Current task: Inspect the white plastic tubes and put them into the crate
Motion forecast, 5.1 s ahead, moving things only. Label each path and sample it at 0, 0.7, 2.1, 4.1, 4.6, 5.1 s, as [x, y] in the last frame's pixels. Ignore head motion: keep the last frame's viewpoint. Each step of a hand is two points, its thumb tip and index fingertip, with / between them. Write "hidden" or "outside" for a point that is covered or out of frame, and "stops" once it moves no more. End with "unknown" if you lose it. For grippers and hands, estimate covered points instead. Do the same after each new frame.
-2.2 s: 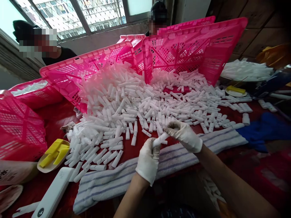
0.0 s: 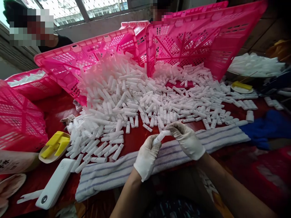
white plastic tube: [160, 137] [166, 141] hidden hidden hidden hidden
right hand: [169, 128]/[169, 129] [171, 135]/[172, 134] unknown

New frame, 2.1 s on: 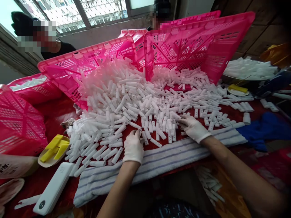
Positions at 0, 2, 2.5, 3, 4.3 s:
white plastic tube: hidden hidden hidden [153, 135] [167, 143]
left hand: [141, 139]/[141, 130] [169, 147]/[174, 146] [165, 141]/[166, 139] [155, 134]/[151, 131] [162, 141]/[167, 151]

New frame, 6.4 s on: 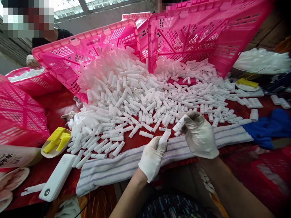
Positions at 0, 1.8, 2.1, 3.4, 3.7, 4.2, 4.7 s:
white plastic tube: [146, 134] [152, 134] [166, 143] [212, 166] hidden hidden hidden
white plastic tube: hidden hidden hidden hidden hidden [155, 132] [168, 134]
white plastic tube insert: hidden hidden [180, 131] [180, 131] [175, 129] [166, 129] hidden
left hand: [167, 140]/[167, 143] [153, 136]/[154, 134] [170, 142]/[168, 144] [150, 131]/[155, 126] [147, 127]/[148, 120] [155, 131]/[150, 131] [165, 137]/[158, 139]
right hand: [181, 119]/[186, 118] [164, 128]/[166, 127] [168, 134]/[168, 135] [201, 144]/[200, 138] [177, 129]/[171, 127] [168, 129]/[170, 128] [177, 129]/[177, 129]

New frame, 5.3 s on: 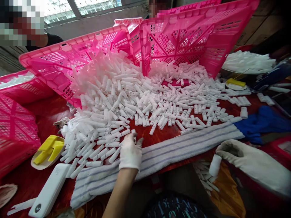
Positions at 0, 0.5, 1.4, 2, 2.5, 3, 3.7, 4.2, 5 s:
white plastic tube: [134, 134] [141, 132] [164, 137] [160, 137] [162, 136] [165, 137] [174, 140] hidden hidden
left hand: [142, 138]/[139, 134] [144, 133]/[138, 124] [161, 136]/[161, 138] [159, 137]/[158, 139] [163, 140]/[160, 138] [163, 139]/[163, 149] [172, 143]/[176, 155] [141, 118]/[137, 115] [150, 125]/[148, 124]
right hand: [214, 146]/[218, 148] [188, 122]/[187, 114] [171, 122]/[168, 123] [168, 126]/[169, 130] [168, 126]/[170, 128] [171, 131]/[171, 128] [179, 140]/[174, 139] unknown

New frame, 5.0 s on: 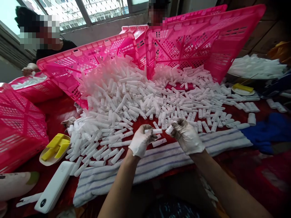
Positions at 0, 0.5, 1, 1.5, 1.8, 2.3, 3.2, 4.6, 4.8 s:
white plastic tube: [154, 131] [163, 139] [164, 140] [168, 140] [170, 146] [171, 143] [223, 174] hidden hidden
left hand: [153, 129]/[151, 127] [164, 140]/[162, 137] [165, 142]/[165, 142] [166, 145]/[169, 149] [164, 145]/[172, 163] [168, 145]/[174, 154] [173, 146]/[170, 135] [153, 125]/[149, 118] [149, 122]/[144, 116]
right hand: [171, 122]/[176, 123] [172, 126]/[174, 127] [172, 131]/[172, 132] [174, 132]/[175, 132] [177, 138]/[178, 138] [177, 134]/[177, 133] [214, 154]/[215, 149] [161, 93]/[160, 90] unknown

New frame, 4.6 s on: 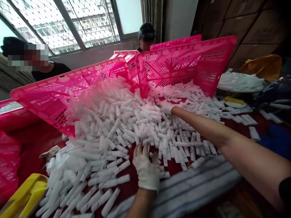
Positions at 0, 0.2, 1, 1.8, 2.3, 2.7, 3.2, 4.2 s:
white plastic tube: hidden hidden [163, 185] [170, 183] [181, 186] [194, 200] hidden hidden
white plastic tube: hidden hidden hidden [151, 209] [151, 209] [151, 209] [152, 184] [188, 202]
left hand: [153, 152]/[147, 143] [148, 150]/[141, 142] [160, 187]/[161, 180] [175, 183]/[169, 176] [182, 187]/[177, 179] [193, 200]/[204, 216] [147, 185]/[148, 176] [185, 196]/[178, 188]

